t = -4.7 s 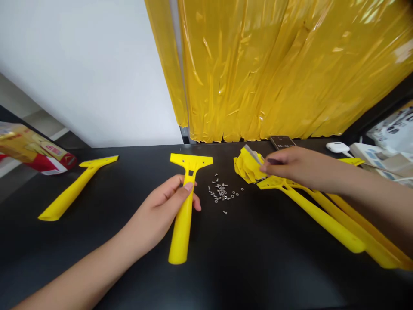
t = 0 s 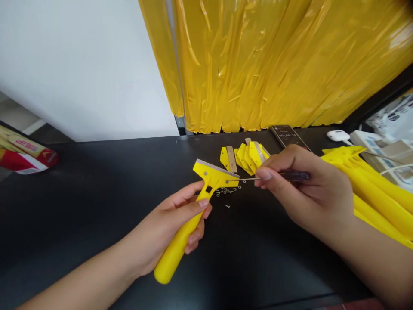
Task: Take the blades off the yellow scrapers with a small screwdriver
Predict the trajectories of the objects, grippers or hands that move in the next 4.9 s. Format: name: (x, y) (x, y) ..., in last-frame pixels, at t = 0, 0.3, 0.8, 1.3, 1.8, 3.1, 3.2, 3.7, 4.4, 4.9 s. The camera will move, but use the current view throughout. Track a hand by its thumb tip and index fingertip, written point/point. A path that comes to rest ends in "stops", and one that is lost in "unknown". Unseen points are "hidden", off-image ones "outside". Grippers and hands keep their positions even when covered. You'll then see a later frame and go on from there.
yellow scraper: (193, 219) (193, 218) (192, 219) (193, 219) (193, 219) (194, 220) (194, 221) (193, 222) (195, 225) (198, 227)
yellow clamp plate with blade: (217, 173) (217, 173) (216, 174) (217, 174) (217, 174) (221, 177) (222, 177) (221, 178) (224, 181) (227, 186)
small screwdriver: (274, 177) (272, 180) (268, 182) (270, 181) (266, 183) (265, 183) (265, 183) (265, 184) (253, 183) (252, 184)
left hand: (211, 200)/(210, 199) (211, 200)/(211, 202) (211, 200)/(212, 198) (211, 201)/(212, 201) (211, 200)/(211, 203) (214, 199)/(214, 198) (214, 200)/(215, 198) (212, 199)/(215, 193) (217, 206)/(221, 201) (220, 209)/(225, 199)
right hand: (255, 175)/(267, 183) (252, 179)/(264, 188) (253, 180)/(263, 189) (255, 179)/(267, 189) (255, 179)/(270, 191) (265, 189)/(257, 186) (268, 189)/(256, 185) (268, 192)/(257, 188) (263, 187)/(250, 186) (265, 193)/(247, 195)

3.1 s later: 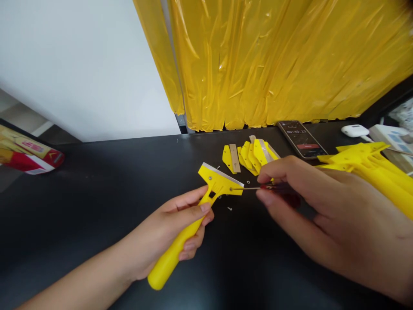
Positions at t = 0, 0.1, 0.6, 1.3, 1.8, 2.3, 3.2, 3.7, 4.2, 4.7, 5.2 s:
yellow scraper: (192, 225) (193, 225) (192, 227) (193, 230) (197, 232) (197, 231) (196, 229) (196, 230) (196, 231) (198, 236) (197, 235)
yellow clamp plate with blade: (221, 178) (223, 179) (221, 179) (225, 183) (228, 188) (231, 191) (227, 188) (228, 188) (229, 190) (236, 196) (235, 196)
small screwdriver: (269, 188) (269, 188) (269, 189) (256, 188) (255, 189) (253, 191) (240, 177) (239, 176) stops
left hand: (214, 203)/(215, 201) (213, 204)/(215, 200) (212, 203)/(216, 196) (217, 210)/(222, 204) (221, 214)/(227, 201) (222, 215)/(226, 212) (220, 211)/(224, 211) (219, 209)/(222, 211) (220, 209)/(221, 215) (222, 216)/(228, 220) (223, 216)/(229, 217)
right hand: (270, 194)/(261, 191) (273, 195)/(259, 190) (273, 198)/(260, 194) (268, 192)/(252, 192) (270, 200)/(249, 202) (259, 195)/(240, 190) (246, 180)/(225, 161) (242, 179)/(227, 172) (242, 173)/(228, 163) (242, 170)/(228, 163) (245, 178)/(230, 173)

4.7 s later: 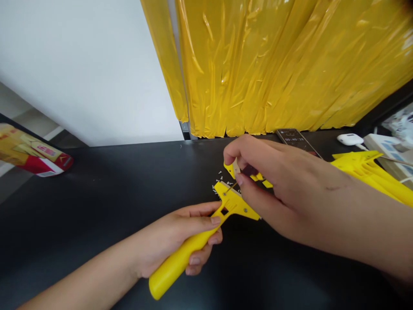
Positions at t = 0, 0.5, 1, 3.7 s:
yellow scraper: (201, 237) (201, 236) (192, 201) hidden
yellow clamp plate with blade: (237, 200) (237, 199) (224, 184) hidden
small screwdriver: (239, 179) (239, 179) (260, 183) hidden
left hand: (225, 218)/(230, 222) (225, 218)/(231, 219) (201, 206)/(215, 186) outside/(258, 290)
right hand: (243, 174)/(230, 168) (246, 182)/(232, 177) (243, 190)/(250, 205) unknown

